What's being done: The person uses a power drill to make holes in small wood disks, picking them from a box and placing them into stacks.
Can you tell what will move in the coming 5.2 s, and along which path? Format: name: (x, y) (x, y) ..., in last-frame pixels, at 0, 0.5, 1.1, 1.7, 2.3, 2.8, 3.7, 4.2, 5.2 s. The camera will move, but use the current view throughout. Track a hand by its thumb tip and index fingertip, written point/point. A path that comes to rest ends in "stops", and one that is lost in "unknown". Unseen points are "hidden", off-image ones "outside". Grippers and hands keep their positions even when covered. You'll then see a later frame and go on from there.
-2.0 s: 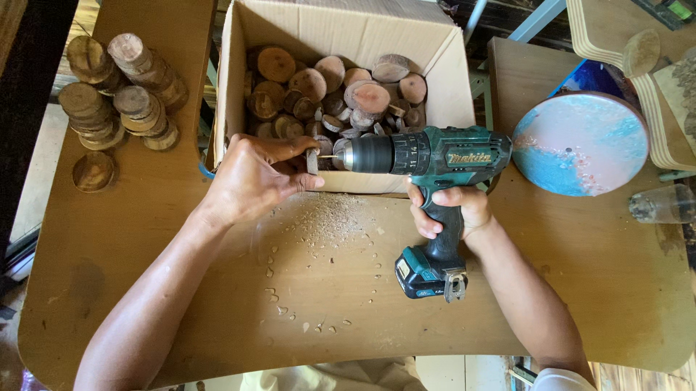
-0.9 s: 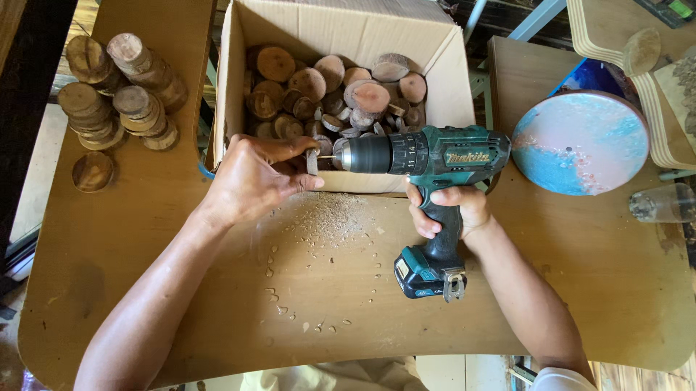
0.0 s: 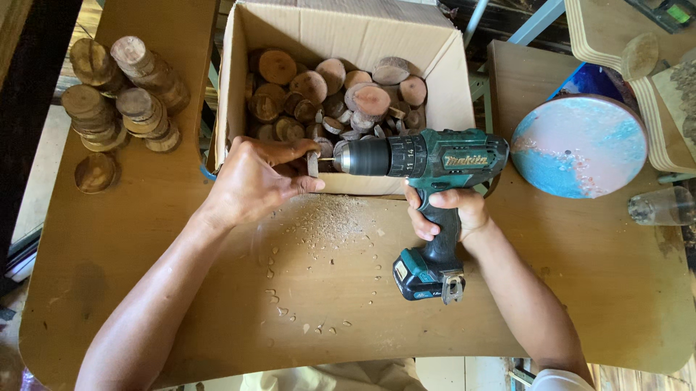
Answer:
teal Makita cordless drill: (437, 182) (437, 183) (436, 183) (429, 181) (428, 184) (435, 184) (437, 185) (433, 185) (442, 197)
small wood disk: (313, 164) (313, 165) (313, 165) (316, 165) (316, 165) (316, 166) (319, 165) (320, 166) (280, 139)
left hand: (321, 183)/(317, 150) (320, 181)/(315, 152) (320, 183)/(318, 152) (328, 182)/(328, 150) (321, 182)/(325, 147) (322, 185)/(323, 146) (325, 183)/(324, 147) (326, 185)/(325, 145) (287, 169)/(286, 122)
right hand: (438, 197)/(413, 201) (437, 199)/(413, 202) (437, 198)/(412, 201) (426, 202)/(404, 203) (427, 201)/(404, 205) (433, 202)/(408, 206) (434, 202)/(410, 205) (432, 202)/(407, 206) (446, 212)/(415, 211)

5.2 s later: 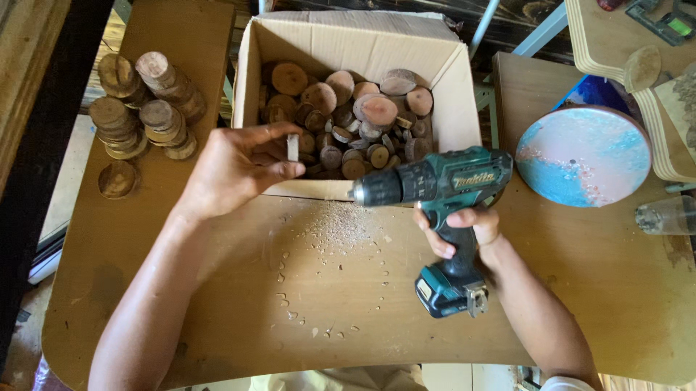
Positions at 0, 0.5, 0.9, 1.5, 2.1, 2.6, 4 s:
teal Makita cordless drill: (448, 204) (423, 230) (410, 246) stops
small wood disk: (293, 148) (260, 158) (104, 162) (105, 175) (112, 175) (117, 176) (117, 176)
left hand: (299, 176)/(299, 131) (269, 181)/(261, 138) (133, 174)/(99, 148) (125, 182)/(100, 160) (151, 151)/(129, 127) (339, 129)/(340, 103) (346, 112)/(342, 114)
right hand: (452, 219)/(421, 217) (430, 243)/(401, 252) (420, 265)/(400, 275) (423, 259)/(401, 268) (421, 262)/(398, 274) (422, 254)/(394, 269) (422, 262)/(397, 270)

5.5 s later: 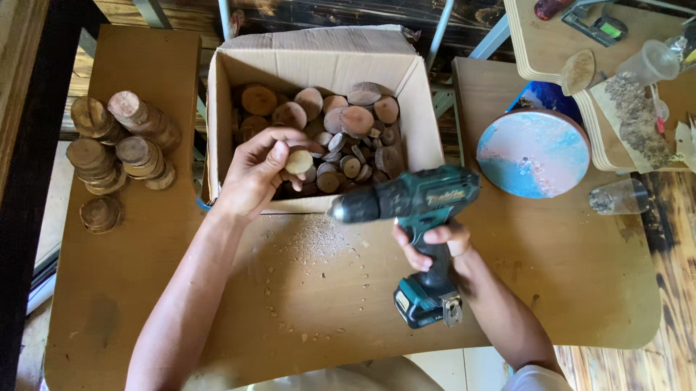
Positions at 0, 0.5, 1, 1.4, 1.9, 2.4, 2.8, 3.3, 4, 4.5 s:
teal Makita cordless drill: (426, 217) (420, 193) (424, 192) stops
small wood disk: (298, 162) (312, 170) stops
left hand: (286, 141)/(305, 139) (304, 161)/(320, 148) (302, 172)/(317, 150) (308, 182)/(316, 156) (302, 176)/(303, 153) (305, 177)/(306, 153) (304, 176)/(305, 152) (304, 182)/(303, 154) (313, 186)/(307, 158) (314, 186)/(308, 158)
right hand: (427, 234)/(397, 236) (425, 206)/(399, 206) (429, 205)/(402, 204) (425, 213)/(400, 208) (428, 204)/(402, 203) (429, 206)/(401, 202) (429, 207)/(402, 203) (428, 209)/(403, 208) (429, 206)/(400, 204) (428, 204)/(400, 203)

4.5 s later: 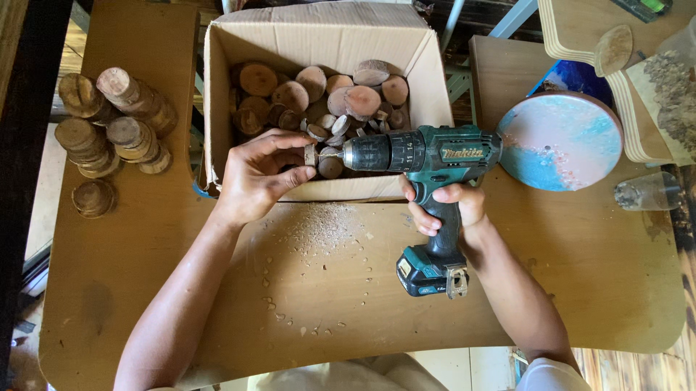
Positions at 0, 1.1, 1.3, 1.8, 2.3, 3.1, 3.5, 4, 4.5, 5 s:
teal Makita cordless drill: (435, 177) (435, 178) (435, 178) (434, 179) (434, 179) (432, 179) (432, 179) (430, 180) (430, 180) (421, 185)
right hand: (438, 195)/(408, 194) (439, 196)/(411, 194) (438, 197)/(410, 195) (438, 195)/(411, 193) (438, 197)/(413, 195) (434, 199)/(409, 196) (434, 199)/(409, 198) (433, 199)/(407, 196) (432, 199)/(408, 198) (422, 203)/(398, 202)

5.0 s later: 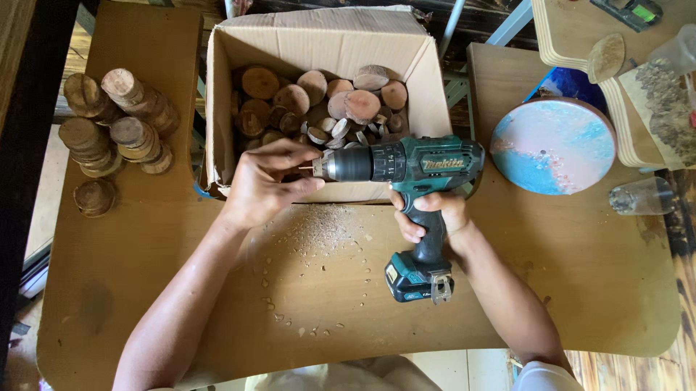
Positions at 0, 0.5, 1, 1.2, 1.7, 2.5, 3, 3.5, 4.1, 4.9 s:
teal Makita cordless drill: (420, 187) (421, 186) (427, 184) (428, 183) (421, 184) (437, 181) (436, 182) stops
left hand: (318, 185)/(316, 154) (319, 183)/(315, 154) (315, 178)/(311, 150) (315, 177)/(310, 150) (319, 182)/(315, 153) (310, 162)/(299, 146) (316, 165)/(312, 149) (317, 176)/(313, 144) (324, 187)/(311, 152) (319, 187)/(305, 154)
right hand: (421, 205)/(397, 203) (425, 201)/(396, 200) (433, 200)/(406, 199) (433, 201)/(406, 200) (426, 199)/(400, 198) (445, 197)/(408, 192) (441, 200)/(406, 197) (437, 200)/(401, 197) stops

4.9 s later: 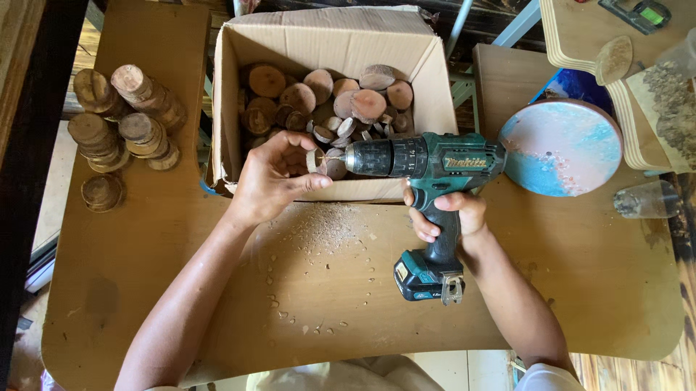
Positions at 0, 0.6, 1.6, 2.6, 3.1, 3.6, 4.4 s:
small wood disk: (315, 162) (317, 161) (324, 170) (323, 170) (318, 165) (302, 145) (79, 184)
left hand: (324, 185)/(311, 152) (327, 185)/(310, 153) (339, 189)/(318, 154) (337, 190)/(318, 157) (330, 187)/(314, 156) (299, 142)/(310, 129) (110, 195)/(72, 167)

